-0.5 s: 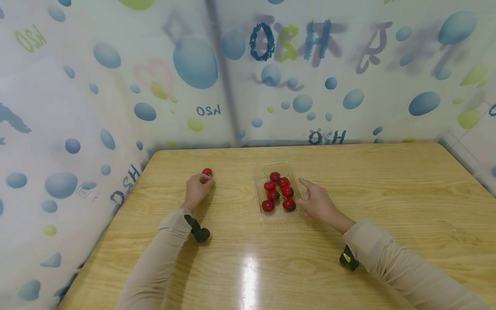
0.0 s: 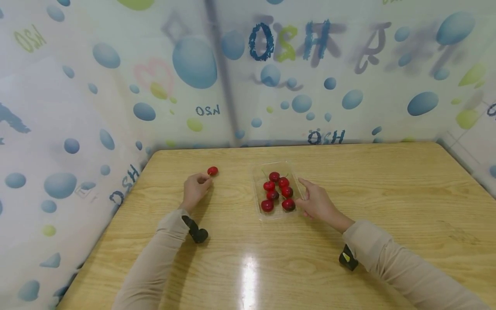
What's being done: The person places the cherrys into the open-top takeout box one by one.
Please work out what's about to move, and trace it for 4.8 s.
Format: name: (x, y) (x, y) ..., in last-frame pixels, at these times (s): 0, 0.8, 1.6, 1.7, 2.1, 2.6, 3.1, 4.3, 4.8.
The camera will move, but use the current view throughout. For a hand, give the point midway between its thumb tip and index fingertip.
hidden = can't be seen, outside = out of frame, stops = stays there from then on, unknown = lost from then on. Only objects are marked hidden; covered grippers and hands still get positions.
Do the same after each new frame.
red cherry with stem: (212, 171) (219, 168) (237, 160) (240, 160) (254, 161) (272, 172) (282, 183) (279, 188) (276, 187)
left hand: (207, 180) (208, 175) (224, 167) (227, 167) (240, 168) (257, 176) (264, 184) (266, 179) (265, 178)

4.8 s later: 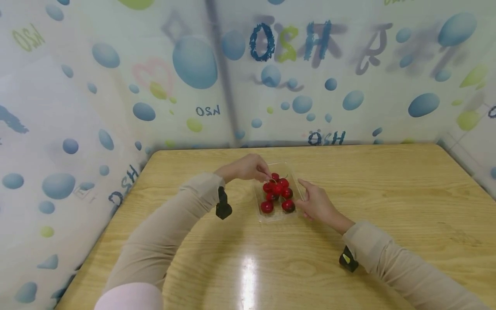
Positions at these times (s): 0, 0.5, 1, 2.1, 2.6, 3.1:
red cherry with stem: (277, 189) (280, 191) (280, 191) (280, 208) stops
left hand: (265, 179) (268, 180) (268, 180) (261, 172) (259, 172) (255, 169)

